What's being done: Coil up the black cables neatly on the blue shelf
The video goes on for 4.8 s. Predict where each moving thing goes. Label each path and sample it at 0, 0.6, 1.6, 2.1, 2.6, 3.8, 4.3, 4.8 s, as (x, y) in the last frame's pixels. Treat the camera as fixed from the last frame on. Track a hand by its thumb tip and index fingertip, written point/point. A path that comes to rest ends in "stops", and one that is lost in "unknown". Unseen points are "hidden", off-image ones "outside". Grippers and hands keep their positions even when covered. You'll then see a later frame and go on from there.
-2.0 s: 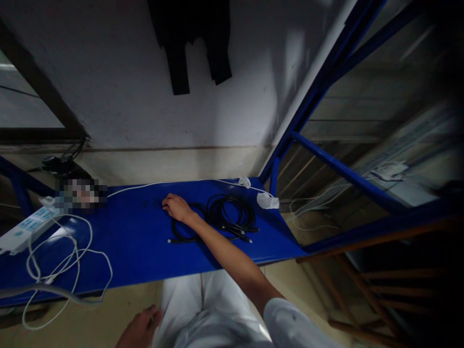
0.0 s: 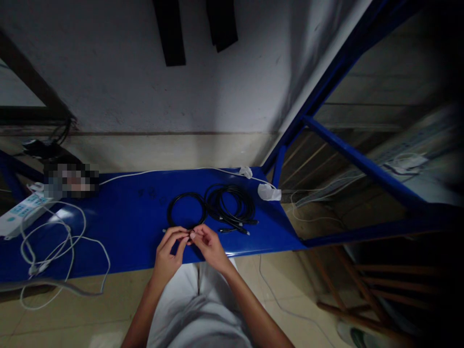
left hand: (185, 239)/(189, 236) (185, 240)/(190, 234) (189, 241)/(192, 232) (186, 235)/(189, 227) (169, 231)/(175, 221) (193, 224)/(197, 219) (193, 230)/(198, 226) (193, 229)/(195, 227)
right hand: (191, 235)/(192, 236) (189, 240)/(190, 234) (197, 232)/(196, 232) (200, 229)/(199, 230) (200, 229)/(199, 230) (196, 235)/(193, 235) (195, 234)/(194, 236) (196, 232)/(197, 233)

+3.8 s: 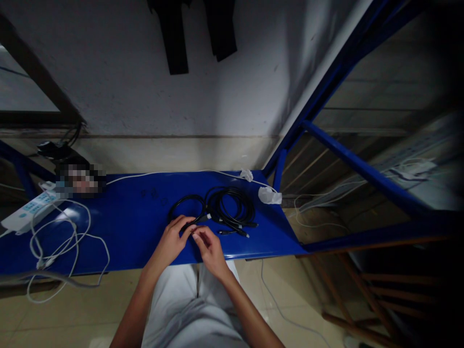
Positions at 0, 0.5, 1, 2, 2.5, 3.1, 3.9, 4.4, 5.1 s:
left hand: (193, 225)/(197, 219) (193, 231)/(197, 226) (193, 229)/(195, 227) (192, 227)/(194, 223) (192, 228)/(194, 226) (190, 230)/(192, 226) (190, 239)/(193, 235) (192, 232)/(196, 230) (187, 234)/(192, 231)
right hand: (195, 235)/(193, 235) (195, 234)/(194, 236) (195, 233)/(196, 234) (194, 234)/(203, 229) (195, 232)/(203, 229) (194, 232)/(203, 230) (196, 230)/(205, 230) (194, 232)/(204, 231) (191, 234)/(206, 227)

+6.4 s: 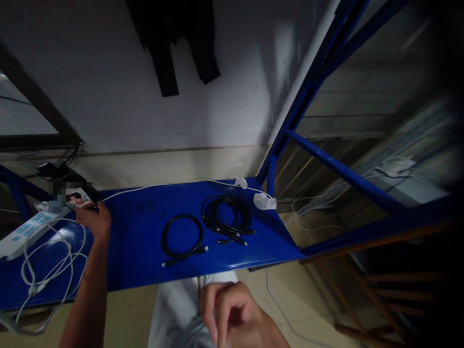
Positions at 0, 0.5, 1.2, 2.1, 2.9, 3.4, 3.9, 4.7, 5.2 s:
loosely coiled black cable: (228, 214) (228, 214) (226, 212) (252, 188) (228, 212) (226, 210) (244, 194) (175, 235) (179, 234)
right hand: outside/(222, 341) (217, 261)/(219, 264) (227, 229)/(225, 226) (248, 216)/(245, 210) (227, 233)/(226, 229) (227, 228)/(228, 226) (243, 206)/(240, 206) (180, 280)/(181, 256) (186, 214)/(185, 214)

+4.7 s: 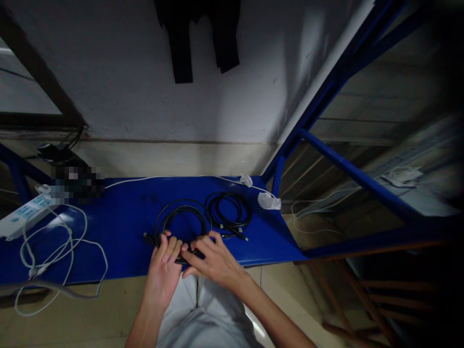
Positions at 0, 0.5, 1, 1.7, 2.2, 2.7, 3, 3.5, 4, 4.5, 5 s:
small black twist tie: hidden hidden hidden hidden hidden hidden (166, 205) (171, 202) (189, 202) stops
left hand: (167, 234)/(171, 232) (170, 229)/(173, 224) (142, 209)/(137, 204) (124, 192)/(113, 191) (123, 189)/(110, 188) (158, 205)/(159, 200) (167, 206)/(168, 203) (173, 202)/(173, 204) (189, 204)/(191, 205) stops
right hand: (183, 274)/(185, 250) (192, 208)/(189, 208) (185, 207)/(188, 210) (188, 205)/(190, 210) (188, 205)/(190, 210) (190, 205)/(187, 206) (189, 205)/(188, 208) (192, 204)/(193, 213) (194, 201)/(191, 209) (190, 206)/(187, 204) (190, 211)/(189, 209)

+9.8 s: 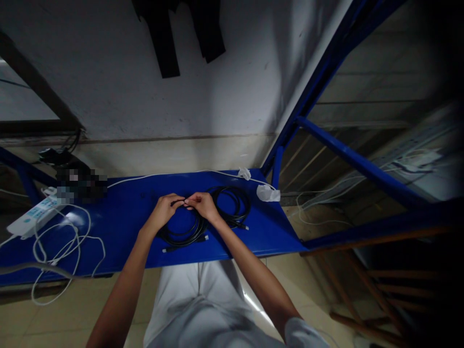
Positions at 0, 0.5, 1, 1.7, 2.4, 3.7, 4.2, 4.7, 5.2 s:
small coiled black cable: (183, 225) (182, 228) (165, 226) (151, 228) stops
loosely coiled black cable: (182, 222) (181, 225) (164, 223) (150, 225) stops
small coiled black cable: (228, 207) (228, 207) (228, 207) (228, 207) (223, 208) (211, 216) (202, 222) (197, 219) (197, 222)
small black twist tie: hidden hidden hidden (149, 199) (143, 194) hidden hidden (198, 234) (204, 248)
left hand: (184, 201)/(187, 201) (167, 208)/(172, 203) (154, 200)/(155, 199) (149, 198)/(147, 198) (144, 193)/(139, 195) (206, 240)/(211, 241) (190, 245)/(195, 246) (194, 237)/(194, 238) (202, 249)/(201, 251)
right hand: (183, 199)/(186, 203) (196, 253)/(199, 220) (179, 245)/(180, 225) (187, 245)/(188, 225) (236, 225)/(231, 215) (224, 235)/(214, 231) (204, 244)/(202, 237) (203, 243)/(198, 237) (205, 256)/(203, 251)

